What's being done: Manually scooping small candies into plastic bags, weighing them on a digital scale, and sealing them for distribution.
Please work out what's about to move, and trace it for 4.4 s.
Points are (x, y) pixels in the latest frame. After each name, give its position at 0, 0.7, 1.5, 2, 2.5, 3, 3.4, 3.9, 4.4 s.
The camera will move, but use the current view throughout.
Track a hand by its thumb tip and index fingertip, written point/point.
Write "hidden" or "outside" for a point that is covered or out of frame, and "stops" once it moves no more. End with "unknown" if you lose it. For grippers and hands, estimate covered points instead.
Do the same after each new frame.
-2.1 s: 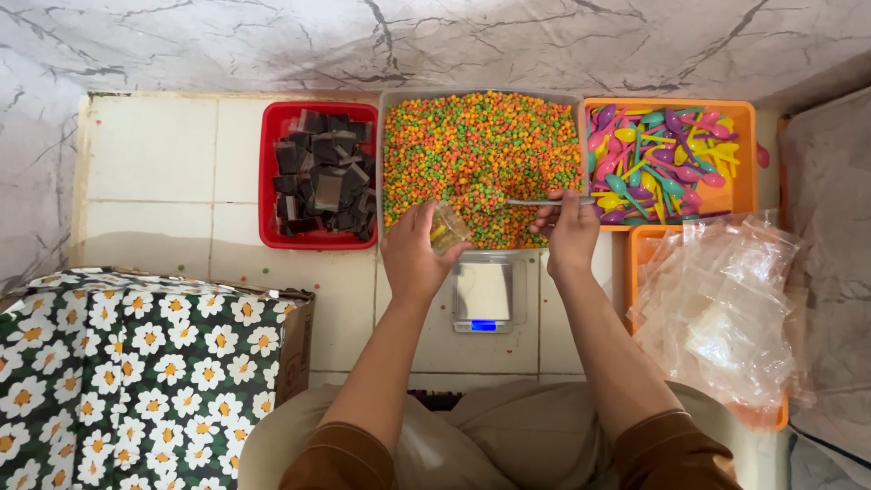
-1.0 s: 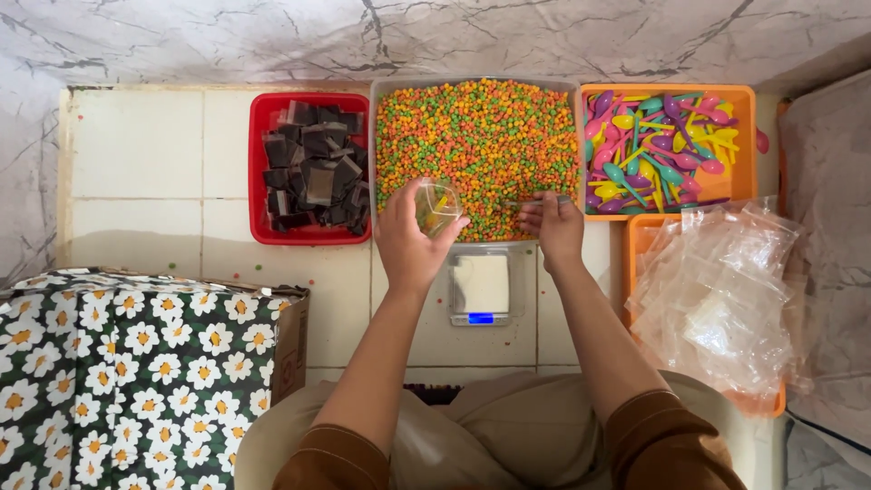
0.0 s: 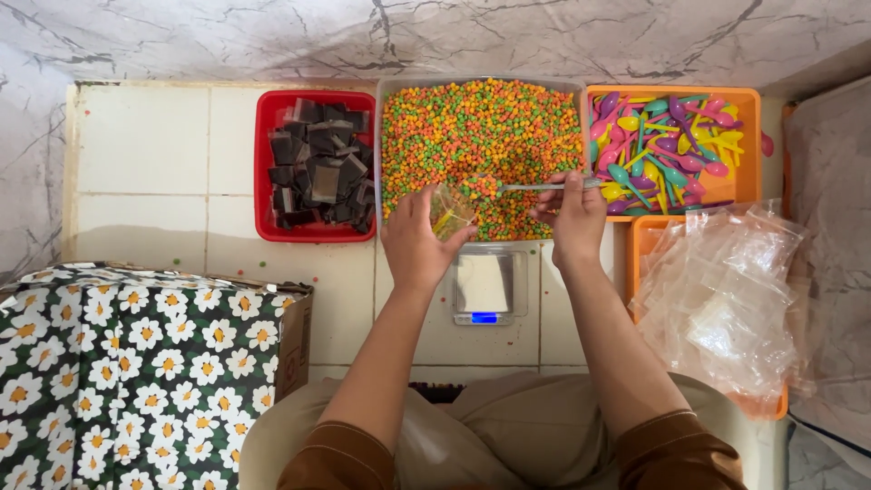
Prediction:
metal spoon: (525, 186) (554, 198) (530, 187) (512, 192) (525, 220) (522, 200) (535, 178) (518, 178) (522, 204)
left hand: (479, 232)/(434, 186) (477, 219)/(424, 177) (475, 222)/(429, 179) (480, 235)/(440, 181) (473, 215)/(421, 173) (471, 217)/(422, 175) (473, 223)/(428, 176) (476, 223)/(436, 170) (493, 233)/(431, 176)
right hand: (580, 175)/(554, 179) (592, 165)/(580, 185) (576, 182)/(555, 182) (555, 172)/(537, 182) (566, 182)/(553, 198) (562, 192)/(545, 193) (591, 165)/(567, 171) (558, 168)/(541, 178) (551, 201)/(586, 188)

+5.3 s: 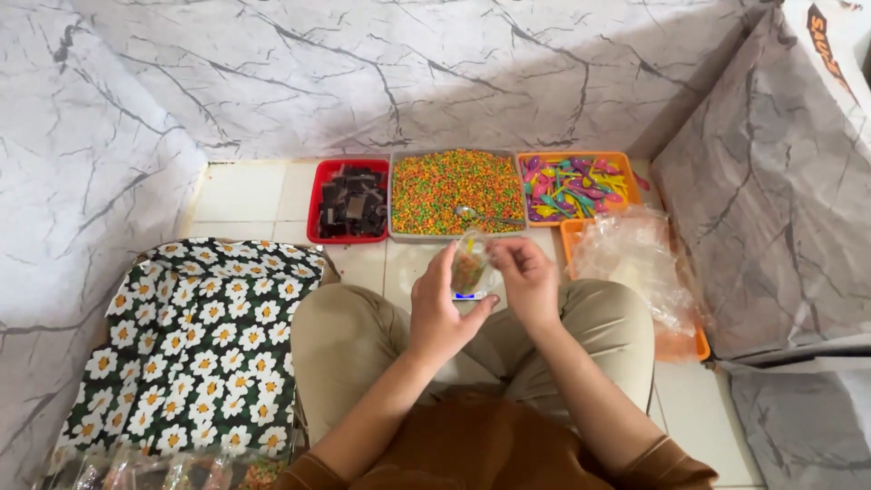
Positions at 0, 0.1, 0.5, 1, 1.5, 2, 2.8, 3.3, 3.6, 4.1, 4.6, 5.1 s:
small clear zip bag: (470, 265) (464, 268) (466, 268) (458, 253) (457, 262) (457, 262) (460, 252) (451, 234) (425, 211) stops
dark chocolate packet: (355, 206) (355, 206) (355, 206) (355, 206) (355, 206) (355, 206) (355, 206) (355, 206) (355, 206) (355, 206) (355, 193) (355, 174)
left hand: (495, 293)/(453, 238) (480, 287)/(445, 240) (455, 254)/(450, 241) (430, 252)/(428, 249) (417, 240)/(395, 241) (408, 245)/(388, 250) (443, 250)/(435, 234) (435, 237)/(427, 200) (379, 213)/(369, 201) (367, 220)/(366, 208) (383, 216)/(370, 200) (357, 183)/(348, 175)
right hand: (502, 247)/(497, 241) (495, 251)/(491, 247) (501, 254)/(499, 233) (511, 255)/(508, 250) (511, 257)/(507, 253) (512, 262)/(508, 260) (493, 267)/(504, 248) (435, 252)/(465, 214) (411, 224)/(433, 191) (407, 218)/(420, 182) (411, 214)/(426, 180) (408, 224)/(428, 183)

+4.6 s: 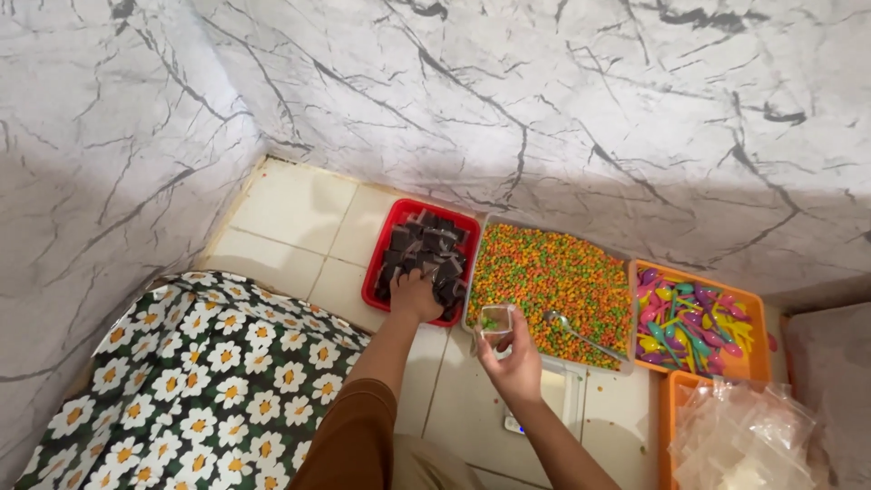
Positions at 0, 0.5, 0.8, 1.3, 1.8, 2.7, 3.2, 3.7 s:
small clear zip bag: (495, 327) (499, 343) (504, 386) (571, 471) outside outside outside outside
dark chocolate packet: (429, 287) (436, 297) (510, 412) outside hidden hidden hidden hidden
left hand: (436, 307)/(426, 281) (435, 311)/(426, 295) (496, 422)/(508, 419) outside outside outside outside outside
right hand: (480, 343)/(509, 306) (478, 363)/(517, 320) (483, 415)/(523, 361) (542, 482)/(598, 438) outside/(636, 484) outside outside outside

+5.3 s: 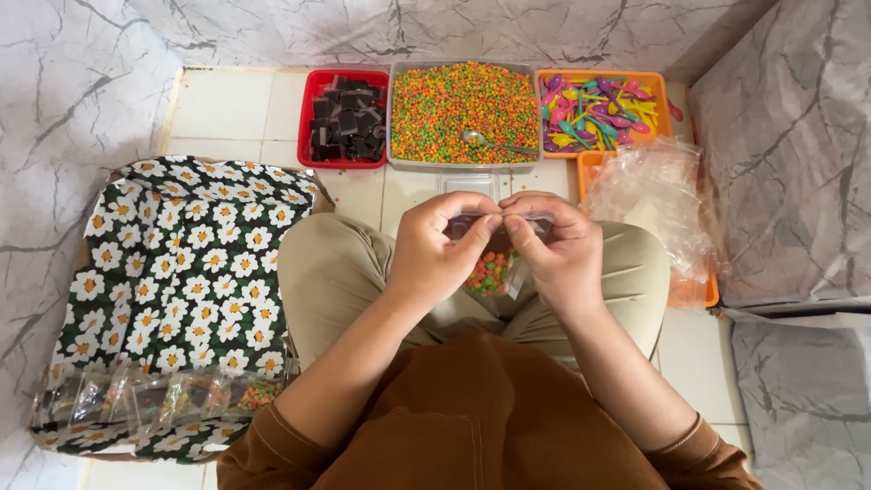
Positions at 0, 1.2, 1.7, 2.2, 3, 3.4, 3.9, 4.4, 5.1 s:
small clear zip bag: (493, 259) (259, 439) (263, 438) hidden hidden hidden hidden hidden hidden
small clear zip bag: hidden hidden hidden hidden hidden hidden (679, 223) (717, 176) (504, 177)
left hand: (495, 222)/(500, 212) (229, 444)/(229, 442) (230, 419)/(208, 417) (415, 179)/(410, 167) (424, 217)/(417, 212) (424, 215)/(420, 209) (426, 214)/(423, 207) (461, 205)/(456, 209) (508, 184)/(510, 177)
right hand: (503, 220)/(507, 214) (614, 185)/(613, 182) (599, 211)/(602, 207) (566, 233)/(562, 222) (636, 198)/(667, 190) (658, 230)/(697, 214) (664, 235)/(706, 228) (701, 215)/(706, 208) (553, 219)/(566, 185)

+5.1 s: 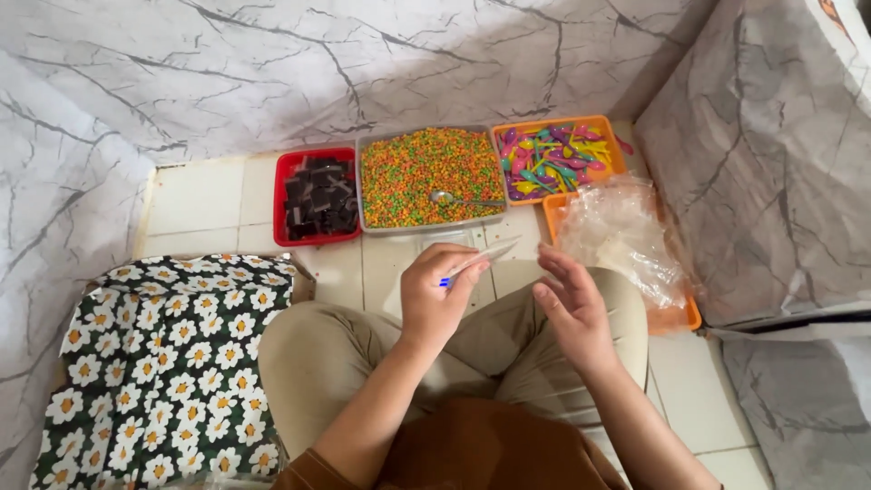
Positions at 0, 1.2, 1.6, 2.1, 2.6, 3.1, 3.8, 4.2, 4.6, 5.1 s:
metal spoon: (465, 201) (465, 201) (465, 201) (465, 201) (465, 201) (465, 201) (475, 205) (475, 215) (488, 212) (474, 220)
small clear zip bag: (479, 259) (494, 302) (509, 285) (500, 189) (503, 170) (497, 185) (410, 214) (415, 209) (415, 209) (423, 216)
teal plastic spoon: (536, 172) (536, 172) (536, 172) (536, 172) (525, 191) (509, 182) (405, 220) (412, 214) hidden hidden
left hand: (484, 264)/(484, 258) (457, 307)/(463, 279) (506, 303)/(520, 257) (510, 200)/(503, 180) (513, 185)/(497, 148) (514, 209)/(488, 161) (430, 222)/(399, 201) (436, 217)/(403, 196) (435, 212)/(403, 198) (441, 225)/(412, 201)
right hand: (533, 287)/(541, 253) (521, 327)/(521, 282) (529, 299)/(528, 275) (557, 193)/(557, 187) (544, 193)/(549, 192) (545, 186)/(536, 172) (511, 209)/(512, 210) (502, 227)/(508, 216) (510, 209)/(509, 206) (491, 214)/(483, 212)

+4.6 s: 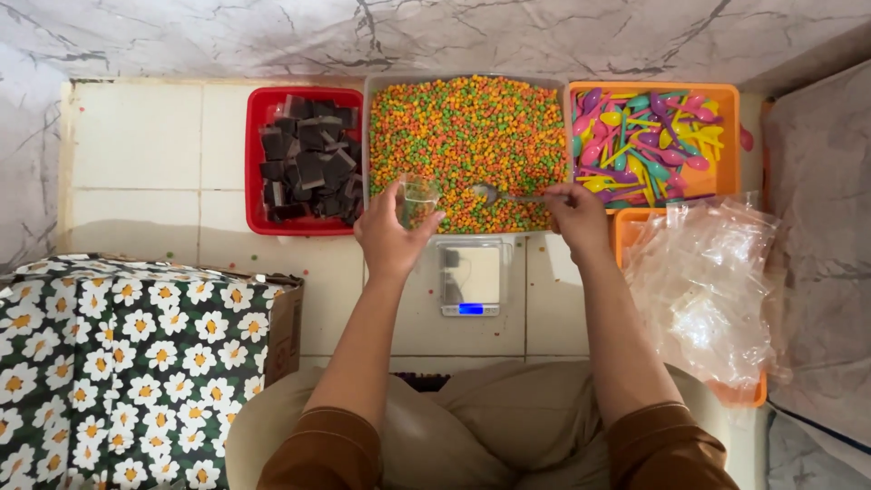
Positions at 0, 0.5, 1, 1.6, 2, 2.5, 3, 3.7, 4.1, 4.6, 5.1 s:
metal spoon: (517, 197) (497, 207) (510, 190) (506, 191) (524, 165) (497, 200) (496, 198) (475, 180) (499, 212) (488, 213) (499, 203)
small clear zip bag: (418, 203) (429, 209) (434, 212) (452, 208) (428, 198) (411, 190) (413, 192) (426, 198) (402, 186) stops
left hand: (446, 213)/(402, 181) (453, 226)/(415, 184) (453, 230)/(419, 188) (465, 236)/(438, 177) (458, 214)/(411, 169) (443, 199)/(393, 167) (445, 205)/(394, 170) (455, 216)/(404, 160) (440, 195)/(377, 158) (446, 198)/(382, 158) (447, 199)/(385, 160)
right hand: (548, 199)/(548, 191) (521, 205)/(511, 197) (558, 191)/(541, 185) (552, 178)/(530, 180) (572, 166)/(551, 163) (525, 196)/(512, 194) (540, 198)/(523, 194) (512, 183)/(495, 178) (558, 179)/(542, 194) (530, 206)/(514, 208) (544, 200)/(525, 197)

